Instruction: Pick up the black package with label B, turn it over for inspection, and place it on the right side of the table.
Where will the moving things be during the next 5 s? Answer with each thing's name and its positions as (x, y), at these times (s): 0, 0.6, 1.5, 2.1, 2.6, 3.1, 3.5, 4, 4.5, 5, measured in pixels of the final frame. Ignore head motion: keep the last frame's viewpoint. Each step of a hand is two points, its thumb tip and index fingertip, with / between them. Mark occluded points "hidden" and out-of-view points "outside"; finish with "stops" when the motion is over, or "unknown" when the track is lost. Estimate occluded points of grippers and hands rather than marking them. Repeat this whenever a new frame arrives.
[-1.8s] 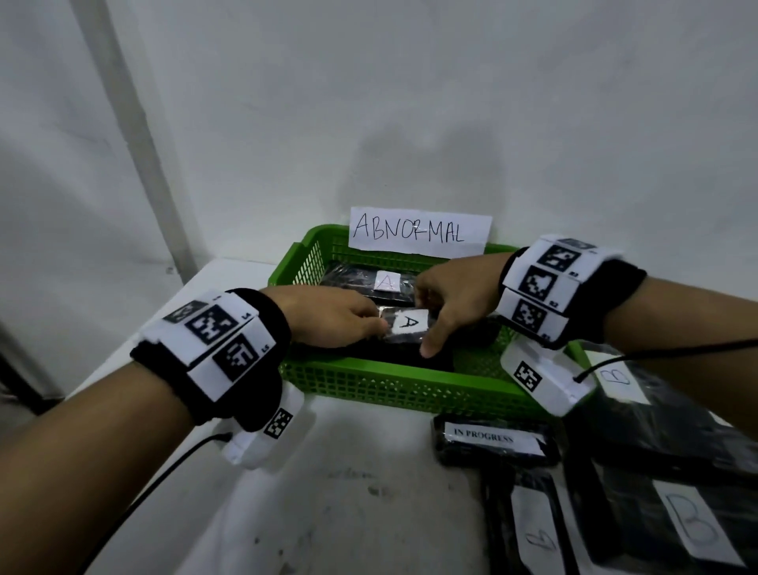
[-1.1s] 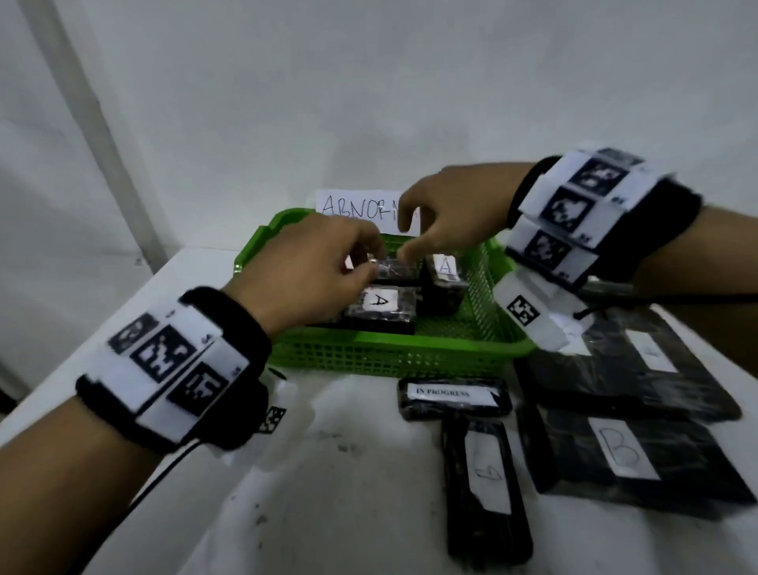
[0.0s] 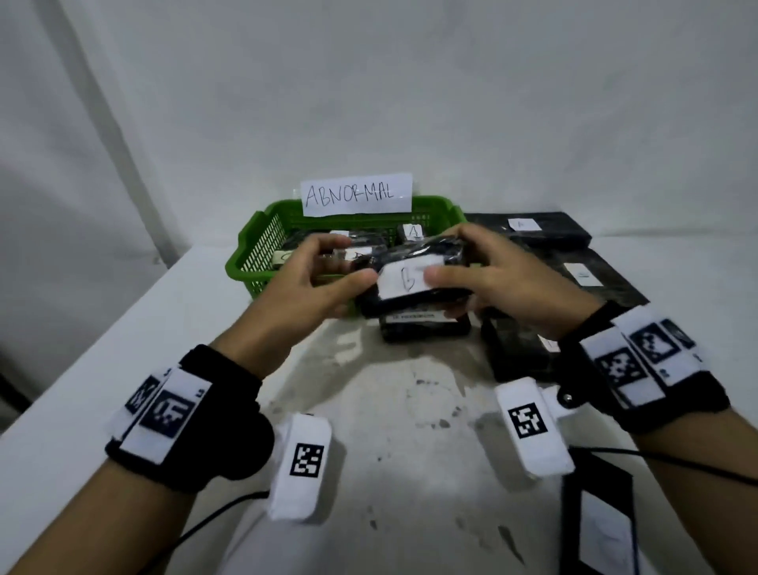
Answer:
thick black wrapped package with B label: (410, 277) (457, 197) (444, 211) (450, 209) (450, 208) (446, 215) (444, 211) (445, 217) (448, 202) (449, 201)
left hand: (376, 278)/(363, 246) (451, 197)/(433, 165) (433, 194)/(426, 192) (433, 202)/(420, 169) (424, 193)/(411, 192) (433, 203)/(421, 201) (437, 217)/(426, 187) (432, 214)/(420, 208) (429, 184)/(439, 176) (437, 199)/(436, 185)
right hand: (424, 271)/(425, 250) (464, 194)/(467, 181) (459, 191)/(482, 202) (461, 207)/(468, 178) (457, 204)/(467, 183) (455, 207)/(462, 198) (464, 192)/(467, 180) (456, 210)/(476, 176) (455, 217)/(474, 156) (445, 242)/(475, 148)

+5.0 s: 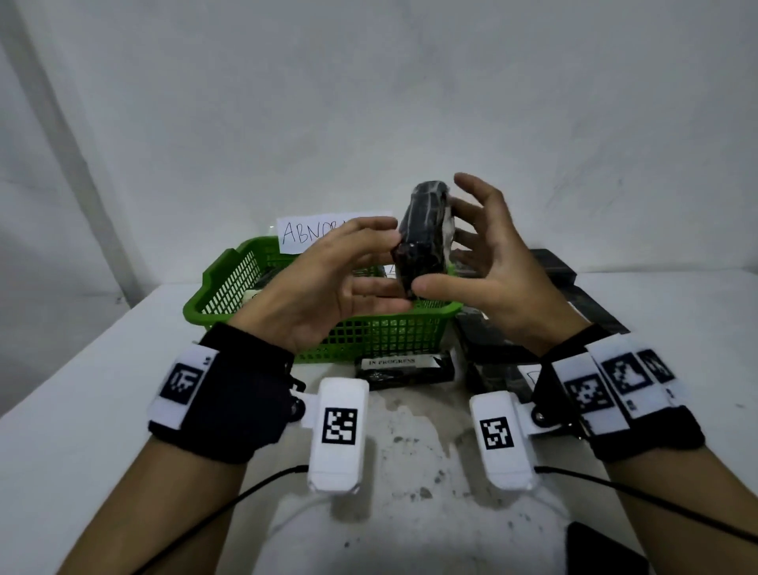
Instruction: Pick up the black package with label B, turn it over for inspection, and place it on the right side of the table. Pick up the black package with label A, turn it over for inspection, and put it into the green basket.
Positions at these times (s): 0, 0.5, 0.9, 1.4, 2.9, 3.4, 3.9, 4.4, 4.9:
thick black wrapped package with B label: (424, 237) (439, 236) (439, 230) (417, 264) (433, 252) (444, 253) (699, 324) (695, 412) hidden
left hand: (407, 236)/(409, 221) (423, 269)/(428, 223) (421, 286)/(426, 196) (403, 226)/(419, 233) (397, 208)/(425, 237) (435, 294)/(427, 245) (610, 354)/(589, 327) (590, 415)/(600, 375) (541, 329)/(526, 336)
right hand: (417, 282)/(449, 183) (424, 242)/(446, 199) (460, 202)/(416, 212) (409, 291)/(434, 189) (418, 263)/(433, 196) (438, 242)/(458, 218) (647, 295)/(664, 279) (649, 380)/(665, 379) (551, 309)/(569, 312)

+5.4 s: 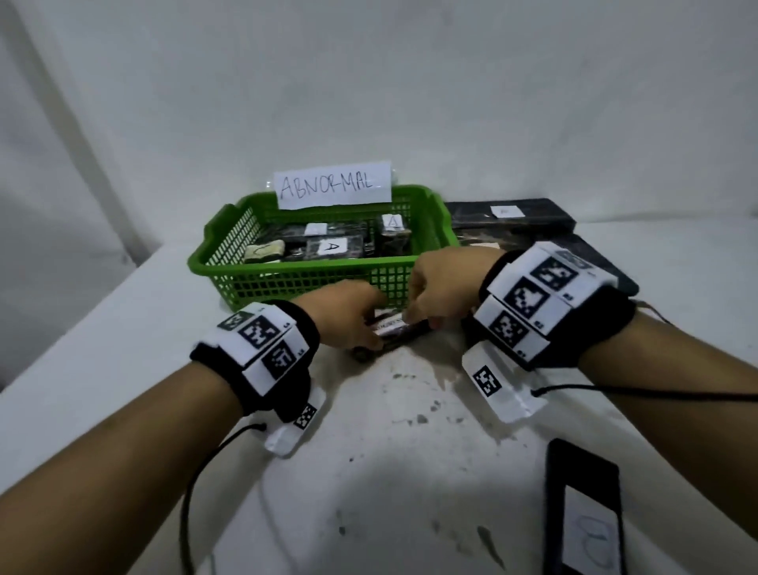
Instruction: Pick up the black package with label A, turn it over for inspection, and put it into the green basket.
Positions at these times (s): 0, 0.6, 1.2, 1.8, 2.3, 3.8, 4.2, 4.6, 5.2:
slim black package with blue A and IN PROGRESS labels: (393, 328) (339, 209) (392, 153) (393, 165) (382, 156) (395, 188) (389, 187) (388, 197) (386, 160)
left hand: (386, 342)/(386, 317) (352, 243)/(347, 203) (364, 167)/(364, 164) (384, 173)/(366, 168) (377, 159)/(370, 161) (387, 190)/(386, 177) (387, 198)/(376, 172) (384, 204)/(380, 195) (401, 189)/(393, 141)
right hand: (400, 317)/(422, 318) (371, 209)/(368, 207) (415, 166)/(418, 139) (406, 173)/(417, 152) (408, 166)/(406, 152) (409, 175)/(412, 175) (402, 198)/(409, 181) (407, 194)/(414, 159) (417, 171)/(413, 160)

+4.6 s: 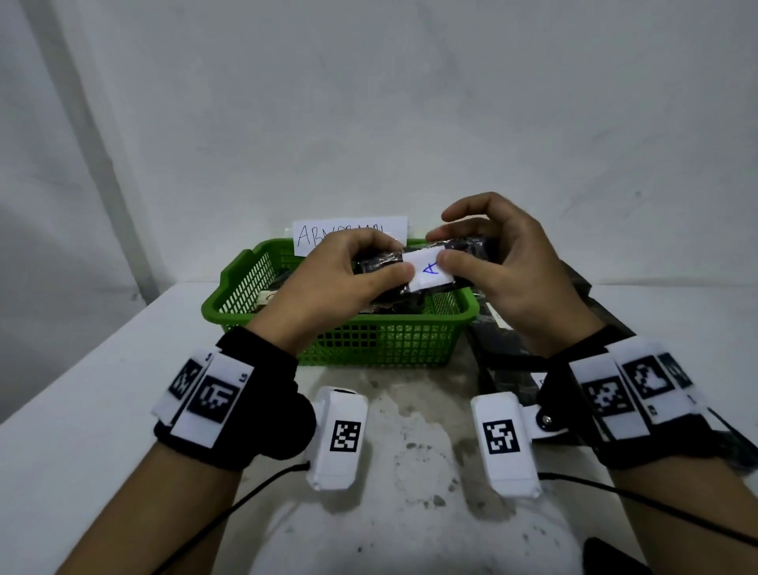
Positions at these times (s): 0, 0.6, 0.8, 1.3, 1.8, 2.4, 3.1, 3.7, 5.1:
slim black package with blue A and IN PROGRESS labels: (425, 266) (425, 233) (434, 241) (434, 232) (437, 237) (438, 238) (442, 239) (405, 268) (425, 265)
left hand: (412, 266)/(408, 256) (435, 256)/(427, 208) (453, 275)/(437, 217) (403, 236)/(420, 215) (429, 261)/(419, 235) (428, 284)/(422, 225) (391, 240)/(419, 226) (398, 247)/(392, 213) (358, 248)/(363, 251)
right hand: (436, 257)/(445, 224) (446, 235)/(442, 224) (438, 244)/(427, 208) (443, 266)/(461, 196) (439, 239)/(464, 175) (466, 195)/(432, 216) (478, 204)/(465, 203) (402, 268)/(409, 197) (445, 270)/(424, 244)

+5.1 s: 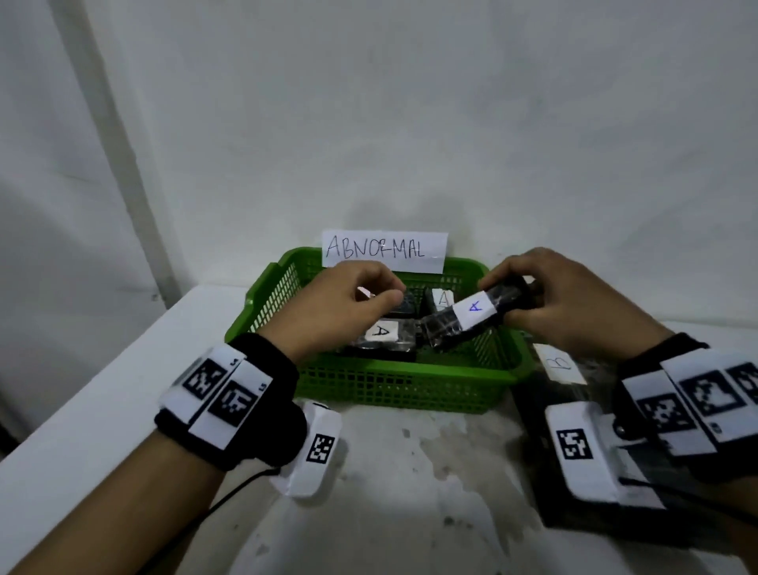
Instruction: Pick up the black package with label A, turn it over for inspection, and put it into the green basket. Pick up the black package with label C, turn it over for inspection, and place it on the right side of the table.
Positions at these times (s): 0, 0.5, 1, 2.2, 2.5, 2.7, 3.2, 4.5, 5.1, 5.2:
slim black package with blue A and IN PROGRESS labels: (476, 311) (449, 333) (453, 342) (454, 356) (465, 362) stops
flat black package with B label: outside outside outside outside outside outside outside (494, 297) (499, 305) (499, 315)
left hand: (403, 290)/(407, 292) (412, 351)/(414, 324) (410, 351)/(422, 311) (431, 322)/(418, 306) (533, 323)/(510, 338) (626, 478)/(569, 496) outside (467, 288)/(462, 276) (468, 282)/(457, 293) (460, 270)/(454, 300)
right hand: (499, 319)/(478, 289) (482, 340)/(474, 319) (485, 326)/(459, 324) (466, 350)/(442, 349) (508, 303)/(529, 313) (620, 447)/(665, 473) outside (508, 288)/(532, 281) (504, 292)/(530, 276) (513, 287)/(526, 285)

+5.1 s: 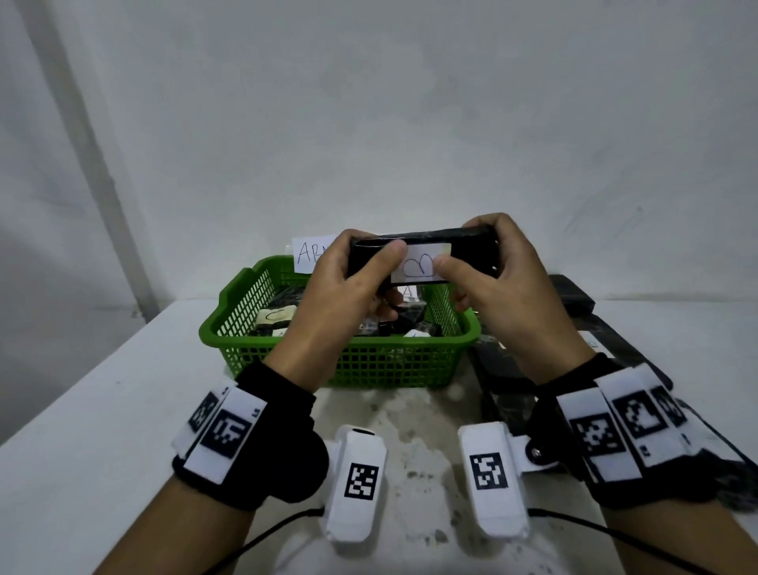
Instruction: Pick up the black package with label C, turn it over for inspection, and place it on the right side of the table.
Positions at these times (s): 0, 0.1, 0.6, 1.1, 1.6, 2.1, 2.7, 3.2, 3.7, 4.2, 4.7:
flat black package with B label: (423, 257) (420, 262) (417, 258) (420, 251) (418, 261) (428, 259) (432, 256) (427, 270) (427, 260) (425, 291) (429, 280)
left hand: (400, 245)/(394, 257) (391, 234)/(388, 259) (398, 251)/(395, 253) (392, 257)/(388, 235) (403, 265)/(389, 243) (398, 245)/(403, 252) (397, 270)/(393, 226) (391, 255)/(392, 253) (383, 238)/(405, 252) (425, 264)/(427, 276) (429, 276)/(441, 289)
right hand: (432, 253)/(454, 239) (432, 242)/(448, 244) (433, 239)/(447, 243) (431, 253)/(442, 231) (426, 268)/(441, 256) (441, 252)/(455, 251) (435, 257)/(457, 222) (431, 275)/(452, 230) (445, 255)/(464, 229) (404, 327)/(427, 237) (419, 337)/(447, 218)

